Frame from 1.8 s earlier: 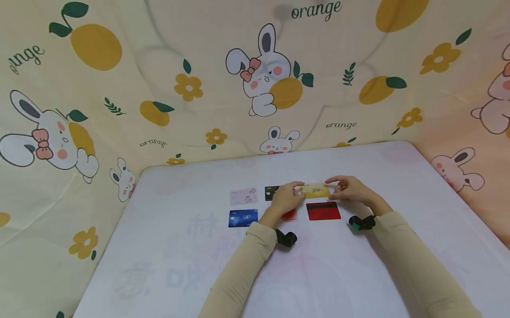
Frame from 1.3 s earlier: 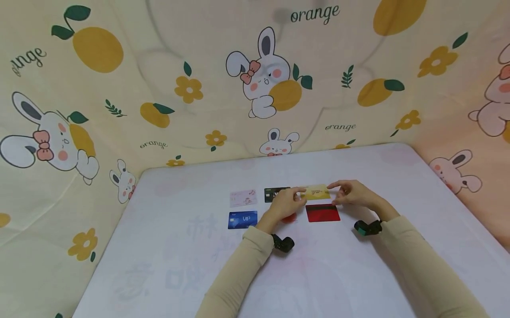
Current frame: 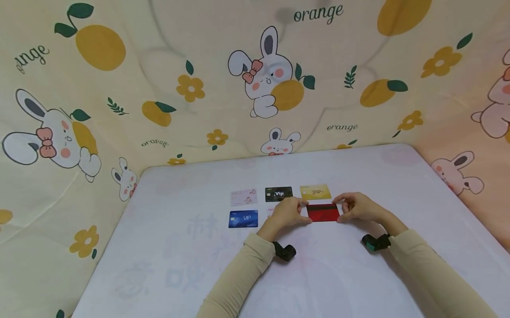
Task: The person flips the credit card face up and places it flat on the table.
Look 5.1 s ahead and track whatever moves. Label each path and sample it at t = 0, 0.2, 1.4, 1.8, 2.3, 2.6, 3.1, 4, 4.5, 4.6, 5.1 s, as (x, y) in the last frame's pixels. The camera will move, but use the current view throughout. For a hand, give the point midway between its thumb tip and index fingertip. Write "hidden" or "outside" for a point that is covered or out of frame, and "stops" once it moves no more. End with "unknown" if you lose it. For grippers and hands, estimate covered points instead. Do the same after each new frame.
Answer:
red VIP credit card: (324, 213) (324, 213) (323, 213) (322, 210) (321, 208) (322, 206) (322, 204) (322, 203) stops
left hand: (315, 212) (315, 212) (317, 213) (316, 211) (314, 213) (315, 213) (315, 209) (330, 202) (331, 201) stops

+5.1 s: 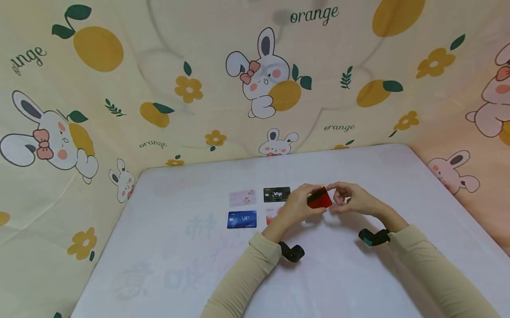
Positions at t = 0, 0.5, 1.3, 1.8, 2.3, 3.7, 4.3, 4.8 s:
right hand: (333, 202) (331, 203) (327, 206) (323, 209) (323, 209) (326, 210) (330, 209) (333, 208)

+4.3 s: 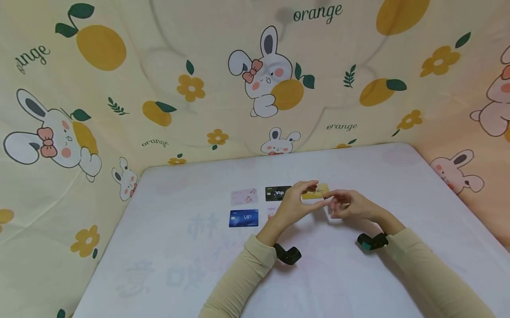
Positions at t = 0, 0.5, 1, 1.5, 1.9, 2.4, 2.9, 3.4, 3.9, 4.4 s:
red VIP credit card: (324, 197) (324, 200) (325, 202) (325, 203) (325, 205) (324, 206) (323, 208) stops
left hand: (327, 192) (324, 195) (321, 199) (319, 201) (318, 204) (317, 207) (316, 208) stops

